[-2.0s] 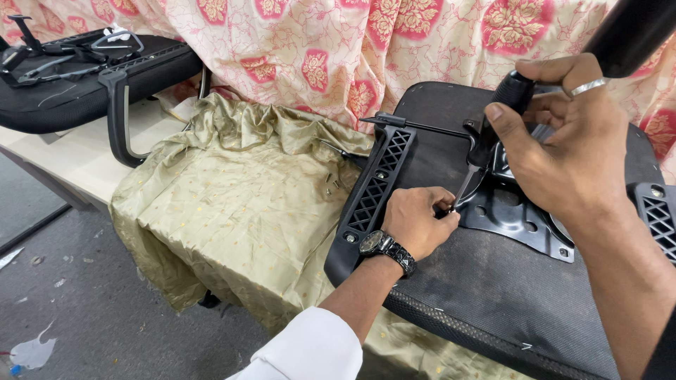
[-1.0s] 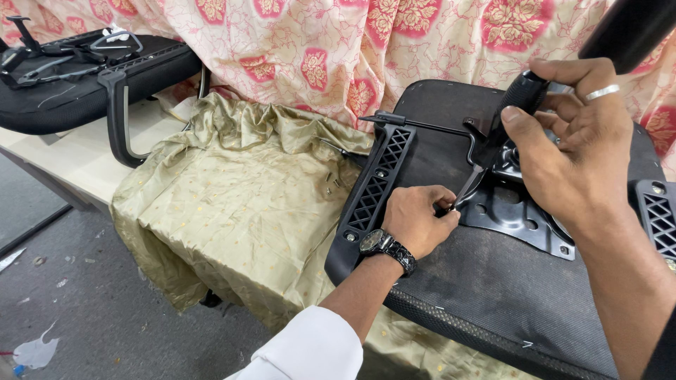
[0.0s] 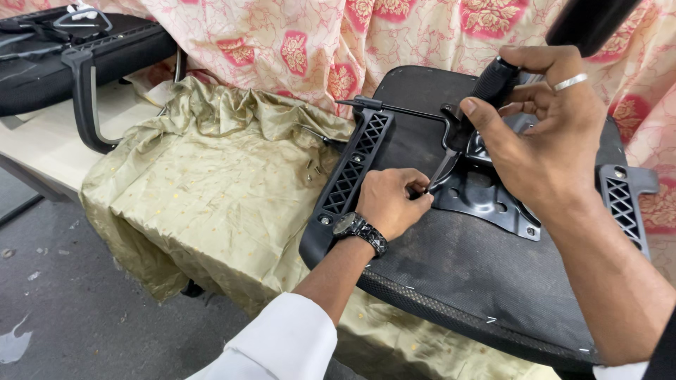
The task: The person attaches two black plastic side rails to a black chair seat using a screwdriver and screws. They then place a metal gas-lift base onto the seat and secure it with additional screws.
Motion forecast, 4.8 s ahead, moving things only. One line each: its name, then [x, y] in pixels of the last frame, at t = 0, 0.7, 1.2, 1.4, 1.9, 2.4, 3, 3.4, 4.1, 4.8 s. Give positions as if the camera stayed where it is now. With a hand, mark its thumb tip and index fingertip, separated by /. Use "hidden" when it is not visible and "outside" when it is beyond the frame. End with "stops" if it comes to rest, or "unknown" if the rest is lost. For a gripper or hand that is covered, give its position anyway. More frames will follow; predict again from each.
right hand: [472, 100]/[513, 63] [493, 95]/[528, 50] [486, 92]/[514, 51] [466, 92]/[510, 51] [480, 86]/[525, 52] [485, 83]/[518, 60] [475, 86]/[516, 62] [475, 90]/[510, 62] [478, 99]/[510, 71] [488, 95]/[512, 68]

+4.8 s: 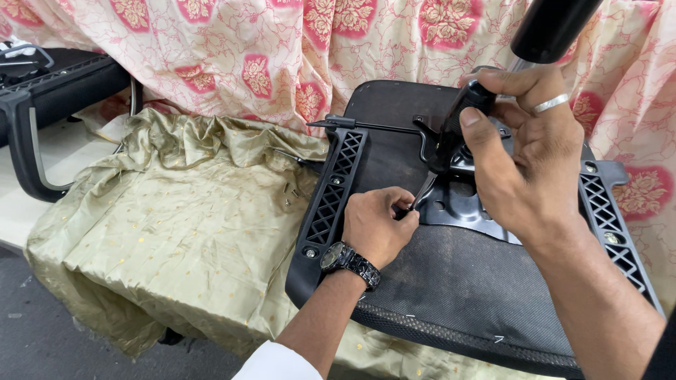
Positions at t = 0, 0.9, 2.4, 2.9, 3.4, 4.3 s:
right hand: [469, 114]/[490, 85] [451, 121]/[496, 88] [445, 120]/[480, 93] [443, 126]/[475, 95] [451, 111]/[486, 84] [458, 105]/[491, 81]

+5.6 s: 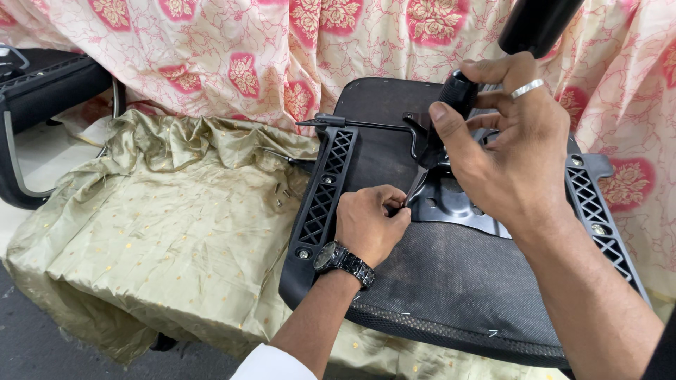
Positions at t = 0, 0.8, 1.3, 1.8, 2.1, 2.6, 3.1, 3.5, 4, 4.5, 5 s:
black-handled screwdriver: [435, 136] [438, 136] [437, 133] [439, 134] [439, 135] [434, 137] [428, 135] [428, 135] [428, 135] [429, 132] [420, 133]
right hand: [439, 110]/[475, 79] [454, 113]/[486, 79] [447, 110]/[474, 74] [439, 109]/[476, 79] [439, 107]/[470, 75] [446, 112]/[479, 82] [437, 110]/[458, 75] [425, 111]/[459, 66] [429, 119]/[463, 80] [426, 109]/[449, 66] [415, 113]/[431, 72]

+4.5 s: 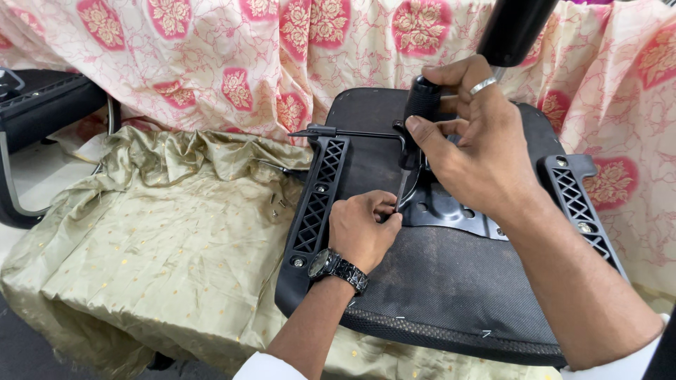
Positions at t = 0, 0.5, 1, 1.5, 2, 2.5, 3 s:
black-handled screwdriver: [413, 141] [404, 142] [412, 141] [414, 144] [431, 141] [429, 148] [420, 147]
right hand: [409, 119]/[429, 79] [399, 124]/[413, 84] [406, 120]/[436, 79] [413, 120]/[441, 83] [437, 122]/[465, 90] [435, 124]/[462, 93] [415, 130]/[447, 94]

